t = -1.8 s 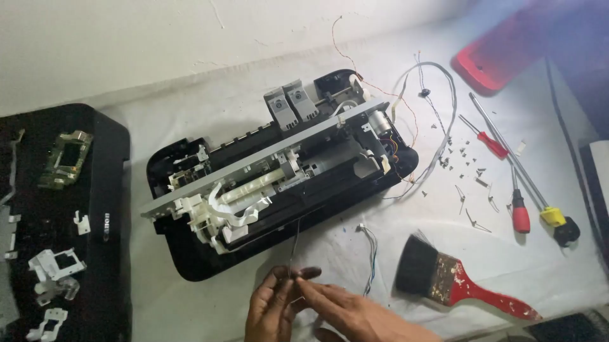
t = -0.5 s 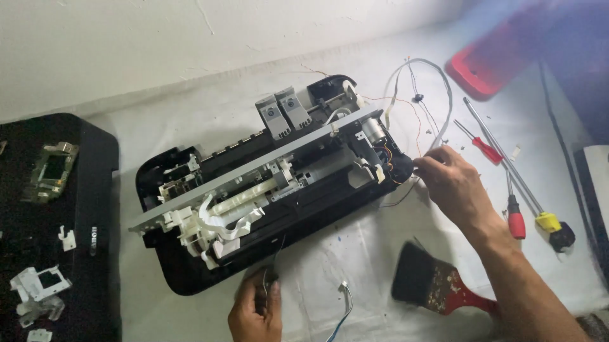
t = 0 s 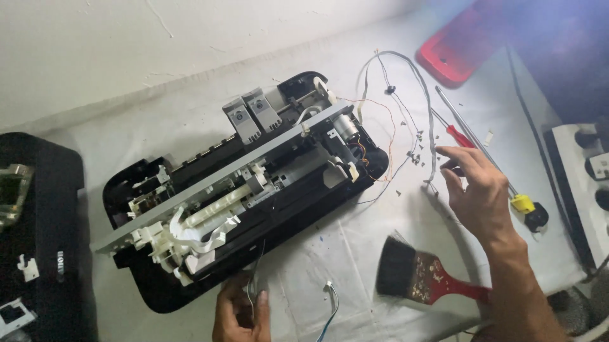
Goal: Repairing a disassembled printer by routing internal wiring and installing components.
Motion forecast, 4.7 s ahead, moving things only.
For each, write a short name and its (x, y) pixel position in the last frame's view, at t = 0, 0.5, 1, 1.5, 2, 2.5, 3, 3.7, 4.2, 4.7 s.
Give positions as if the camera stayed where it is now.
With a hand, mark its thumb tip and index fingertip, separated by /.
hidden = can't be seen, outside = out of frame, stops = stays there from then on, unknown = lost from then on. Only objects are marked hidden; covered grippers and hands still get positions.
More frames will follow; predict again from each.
grey cable with white connector: (420, 78) (423, 79) (407, 46) (412, 55) (411, 54) (412, 32) (398, 33) stops
thin orange and red motor wires: (391, 116) (391, 116) (391, 116) (391, 116) (391, 116) (391, 116) (391, 116) (399, 119) stops
dark green twisted wire: (251, 285) (246, 279) (244, 276) stops
left hand: (263, 290)/(245, 278) (252, 275)/(237, 264) (245, 271)/(247, 275) (247, 269)/(242, 273) (249, 267)/(240, 273) stops
right hand: (444, 170)/(440, 148) (438, 180)/(439, 165) (396, 96)/(378, 72) (446, 103)/(439, 99) (454, 124)/(461, 127) (471, 87)/(482, 73) (401, 177)/(391, 168) (399, 170)/(391, 174) (376, 189)/(380, 164) (378, 178)/(380, 174)

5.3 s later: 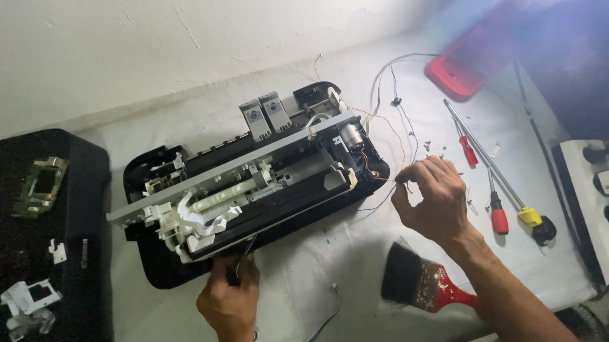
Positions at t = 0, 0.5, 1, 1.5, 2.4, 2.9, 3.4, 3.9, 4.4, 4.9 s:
thin orange and red motor wires: (401, 143) (412, 137) (408, 132) (407, 132) (408, 128) (411, 134) stops
left hand: (246, 258)/(238, 263) (247, 258)/(237, 261) (247, 257)/(238, 263) (245, 260)/(239, 260) (246, 260)/(240, 259) (246, 258)/(238, 265) (245, 261)/(237, 259) (244, 260)/(238, 258) (242, 263)/(239, 260) (264, 277)/(222, 255)
right hand: (403, 180)/(401, 183) (380, 194)/(396, 193) (369, 185)/(371, 177) (379, 181)/(379, 177) (370, 189)/(371, 174) (380, 195)/(385, 166) (388, 197)/(390, 178) (367, 184)/(378, 181) (366, 189)/(374, 173) (409, 217)/(414, 200)

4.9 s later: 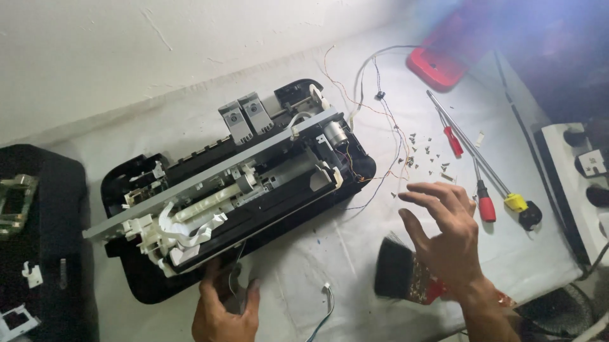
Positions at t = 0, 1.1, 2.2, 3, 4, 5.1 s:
dark green twisted wire: (231, 276) (236, 289) stops
small metal torsion spring: (458, 194) (435, 197) (336, 255) (355, 204) hidden hidden
left hand: (258, 282)/(213, 263) (394, 249)/(389, 223) (327, 235)/(332, 247) (336, 234)/(343, 223) (247, 165)/(246, 152) (254, 168)/(246, 152)
right hand: (399, 212)/(404, 195) (439, 199)/(446, 189) (340, 304)/(339, 286) (358, 195)/(363, 202) (278, 154)/(287, 151) (289, 147)/(281, 128)

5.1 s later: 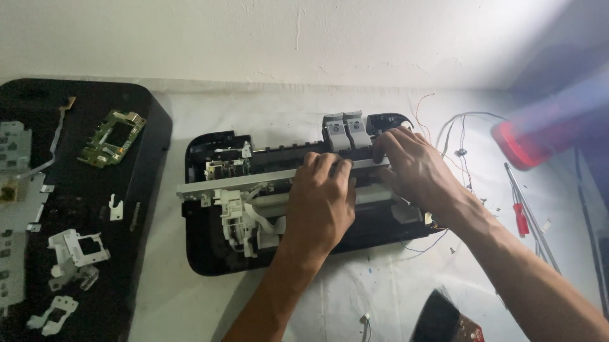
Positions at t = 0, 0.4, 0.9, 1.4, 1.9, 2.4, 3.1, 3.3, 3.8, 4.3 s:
small metal torsion spring: (513, 268) (513, 268) (513, 268) (513, 268) (513, 268) (513, 268) (513, 268) (515, 268) (487, 232) (401, 167)
left hand: (350, 181)/(348, 164) (351, 181)/(348, 164) (352, 182)/(348, 165) (353, 182)/(350, 163) (349, 182)/(348, 164) (350, 180)/(349, 165) (351, 176)/(352, 162) (351, 175)/(353, 161) (411, 222)/(413, 192) (382, 183)/(385, 176)
right hand: (378, 171)/(378, 152) (375, 174)/(375, 153) (378, 184)/(378, 178) (379, 187)/(377, 182) (379, 175)/(376, 162) (385, 173)/(375, 157) (532, 262)/(531, 252) (514, 275)/(521, 272) (489, 220)/(496, 232) (412, 166)/(448, 168)

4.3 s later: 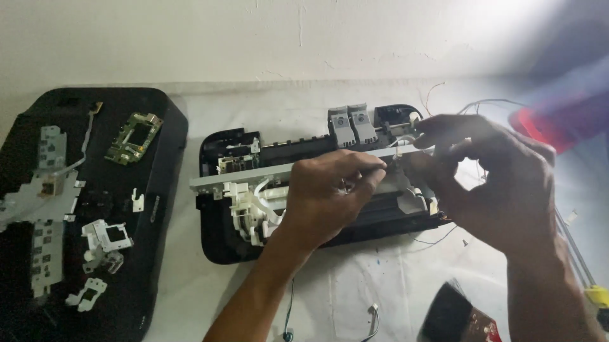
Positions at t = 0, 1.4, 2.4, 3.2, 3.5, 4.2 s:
left hand: (382, 174)/(384, 167) (330, 153)/(336, 145) (332, 159)/(334, 149) stops
right hand: (408, 156)/(442, 156) (378, 149)/(379, 155) (349, 171)/(353, 169) (348, 176)/(352, 173) (343, 173)/(354, 164) (343, 173)/(348, 152)

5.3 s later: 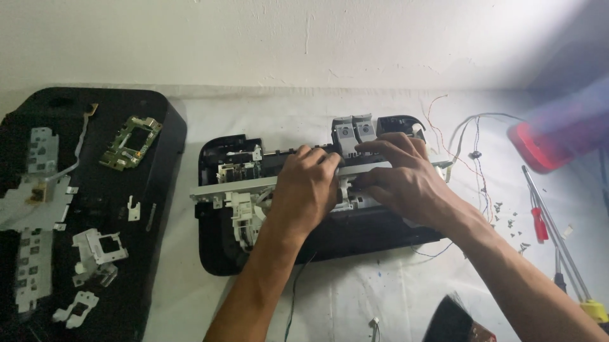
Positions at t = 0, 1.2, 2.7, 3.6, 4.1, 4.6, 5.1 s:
left hand: (336, 172)/(338, 158) (334, 174)/(337, 158) (337, 173)/(337, 159) (338, 177)/(338, 158) (336, 174)/(337, 162) outside outside
right hand: (363, 193)/(365, 184) (353, 193)/(357, 189) (355, 185)/(364, 155) (350, 180)/(346, 170) (353, 182)/(360, 165) (532, 231)/(542, 232) (538, 280)/(543, 275)

